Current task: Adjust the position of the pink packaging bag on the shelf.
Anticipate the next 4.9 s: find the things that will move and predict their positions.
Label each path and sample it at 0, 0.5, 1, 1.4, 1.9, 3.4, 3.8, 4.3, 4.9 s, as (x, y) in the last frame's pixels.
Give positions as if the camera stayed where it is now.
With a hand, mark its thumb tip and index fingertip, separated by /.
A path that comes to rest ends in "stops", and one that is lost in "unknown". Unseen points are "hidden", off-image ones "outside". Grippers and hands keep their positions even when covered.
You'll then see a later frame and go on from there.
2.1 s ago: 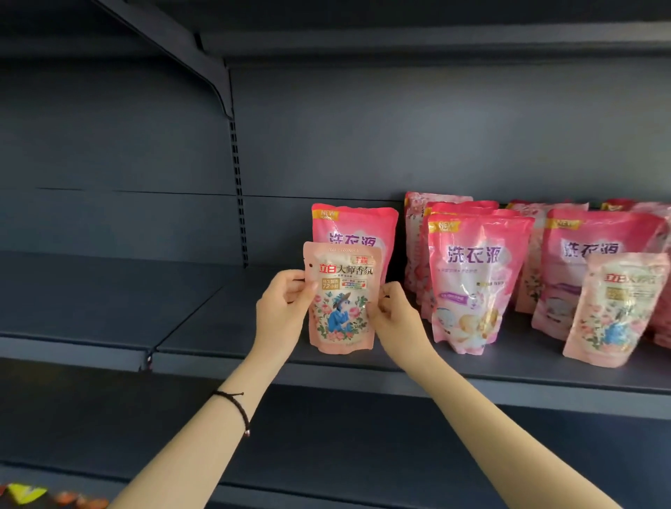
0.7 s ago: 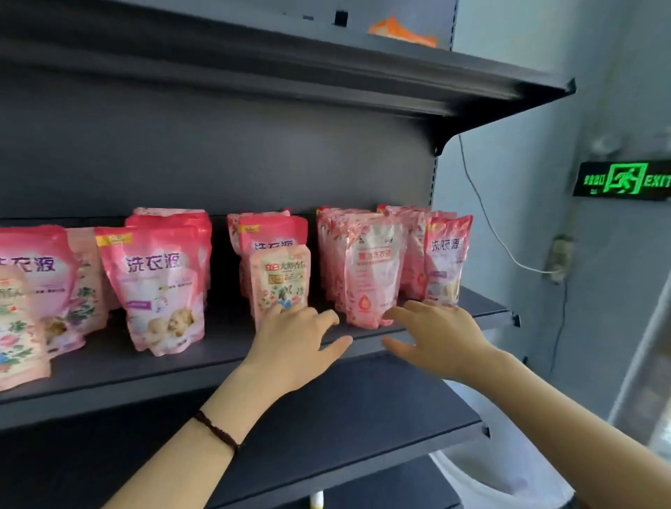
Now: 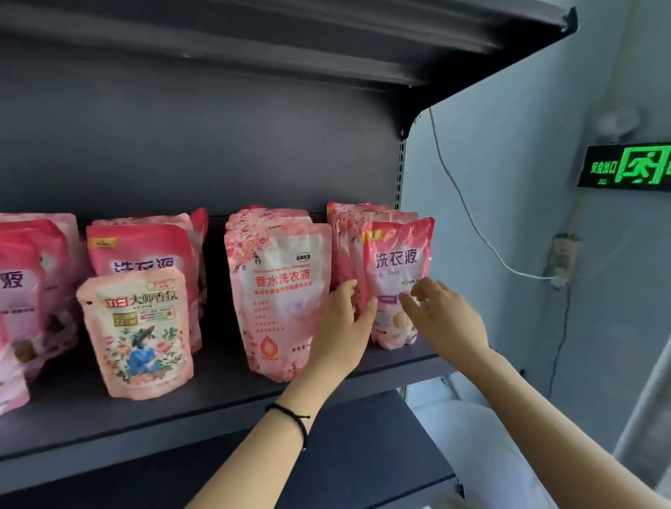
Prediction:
bright pink detergent pouch with baby picture: (396, 281) (398, 283) (408, 277) (368, 282) (148, 328) (126, 318) stops
left hand: (375, 298)/(359, 279) (374, 266)/(380, 271) (379, 261)/(386, 263) (333, 263)/(340, 271) (65, 307)/(98, 288) (109, 378)/(34, 301) (65, 180)/(72, 184) (138, 237)/(144, 239) (145, 256)/(153, 256)
right hand: (402, 292)/(412, 296) (420, 263)/(413, 276) (432, 255)/(435, 279) (403, 257)/(402, 284) (188, 298)/(180, 331) (118, 387)/(123, 308) (147, 172)/(145, 172) unknown

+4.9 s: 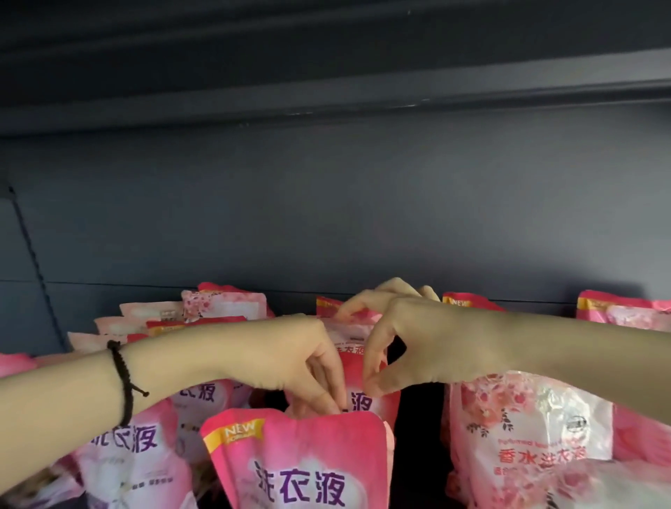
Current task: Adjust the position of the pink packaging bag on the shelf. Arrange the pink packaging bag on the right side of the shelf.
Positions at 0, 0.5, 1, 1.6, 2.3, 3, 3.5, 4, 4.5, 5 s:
small peach pouch with lady illustration: hidden (347, 404) (325, 293) (96, 330) outside outside outside outside stops
left hand: (344, 414)/(350, 406) (329, 347)/(333, 343) (296, 240)/(301, 215) outside/(22, 248) outside outside outside outside outside outside
right hand: (356, 399)/(355, 395) (347, 341)/(354, 346) (333, 218)/(335, 164) (84, 347)/(25, 264) outside outside outside outside outside outside

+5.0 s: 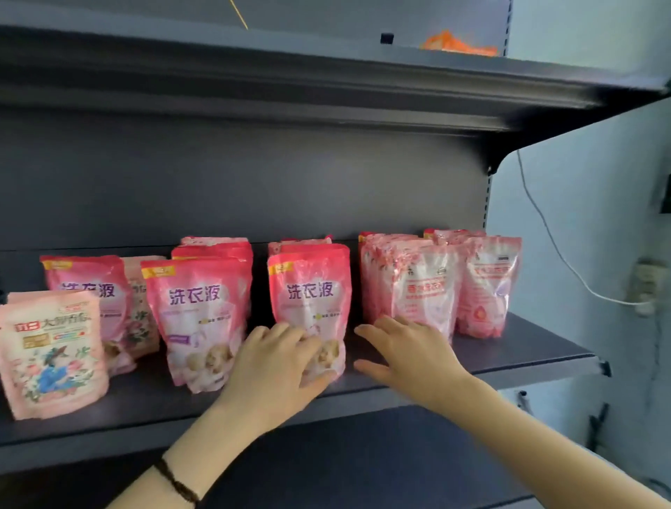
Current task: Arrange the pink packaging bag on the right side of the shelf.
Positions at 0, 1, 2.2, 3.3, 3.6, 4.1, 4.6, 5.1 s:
bright pink detergent pouch with baby picture: hidden (449, 231) (449, 231) (447, 233) (457, 202) (467, 184) (507, 190) (505, 182)
pale pink floral detergent pouch: (488, 287) (494, 286) (498, 284) (458, 296) stops
left hand: (336, 372)/(319, 352) (494, 277)/(471, 260) (501, 235)/(491, 236) (438, 227)/(434, 227) (443, 173)/(445, 175) (453, 144)/(452, 145) (485, 136)/(483, 139) (487, 117)/(486, 120)
right hand: (352, 356)/(353, 323) (512, 296)/(511, 279) (524, 255)/(520, 252) (461, 227)/(463, 230) (474, 171)/(472, 173) (478, 161)/(486, 162) (526, 157)/(533, 157) (527, 143)/(532, 145)

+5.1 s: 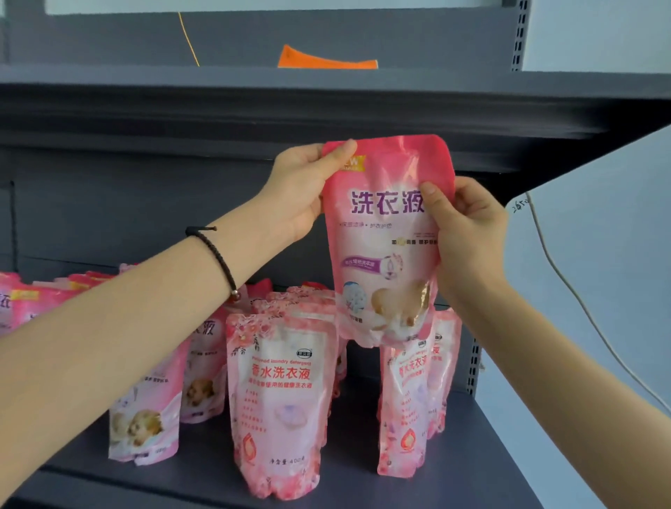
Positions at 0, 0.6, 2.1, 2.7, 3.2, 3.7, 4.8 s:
bright pink detergent pouch with baby picture: (386, 241) (169, 267) (46, 363) (68, 362) (60, 368) stops
left hand: (355, 149)/(360, 153) (86, 210)/(117, 219) outside/(21, 331) (9, 334)/(29, 332) outside/(6, 332) outside (112, 259)/(127, 252)
right hand: (424, 186)/(422, 188) (193, 204)/(177, 211) (64, 317)/(49, 319) (77, 324)/(69, 321) outside/(76, 334) outside/(31, 348) (144, 259)/(149, 254)

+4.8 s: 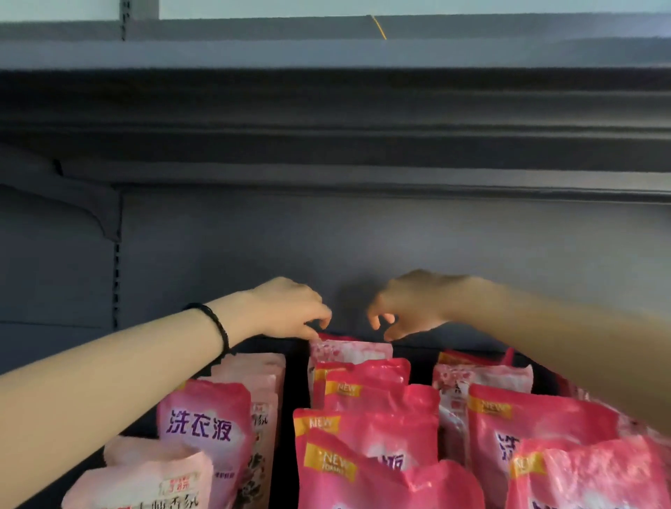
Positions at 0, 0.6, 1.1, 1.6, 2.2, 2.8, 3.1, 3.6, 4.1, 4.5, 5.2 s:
pale pink floral detergent pouch: (350, 353) (351, 350) (346, 279) (317, 273) (361, 276) outside outside outside outside outside outside
left hand: (323, 337)/(327, 323) (325, 323)/(317, 322) (310, 214)/(312, 219) (263, 183)/(265, 184) (346, 280)/(312, 175) unknown
right hand: (381, 337)/(370, 325) (386, 332)/(394, 332) (379, 210)/(380, 217) (352, 223)/(345, 236) (444, 194)/(422, 214) unknown

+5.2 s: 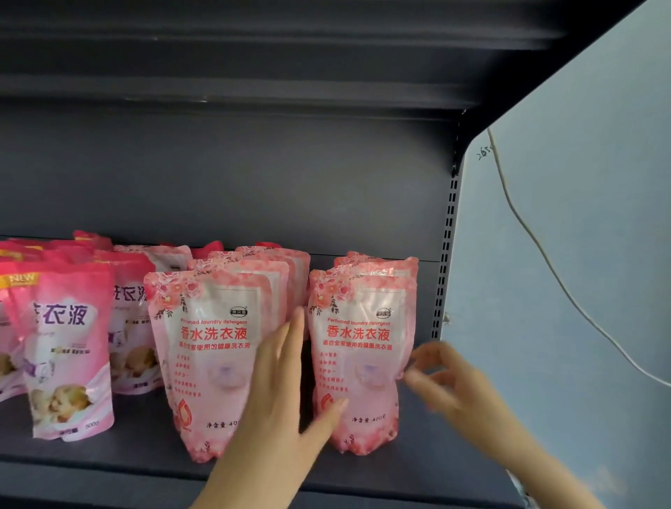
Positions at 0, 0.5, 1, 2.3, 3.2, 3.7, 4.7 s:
pale pink floral detergent pouch: (362, 361) (362, 361) (362, 361) (371, 349) (375, 338) (376, 340) hidden
left hand: (359, 411)/(301, 304) (352, 258)/(344, 251) (356, 270)/(349, 267) (361, 421)/(332, 329) (356, 385)/(348, 310) (359, 379)/(349, 360) (103, 239)/(118, 232)
right hand: (409, 376)/(411, 364) (398, 252)/(389, 244) (390, 272)/(400, 272) (346, 418)/(384, 336) (388, 381)/(390, 344) (374, 368)/(374, 348) (158, 244)/(163, 236)

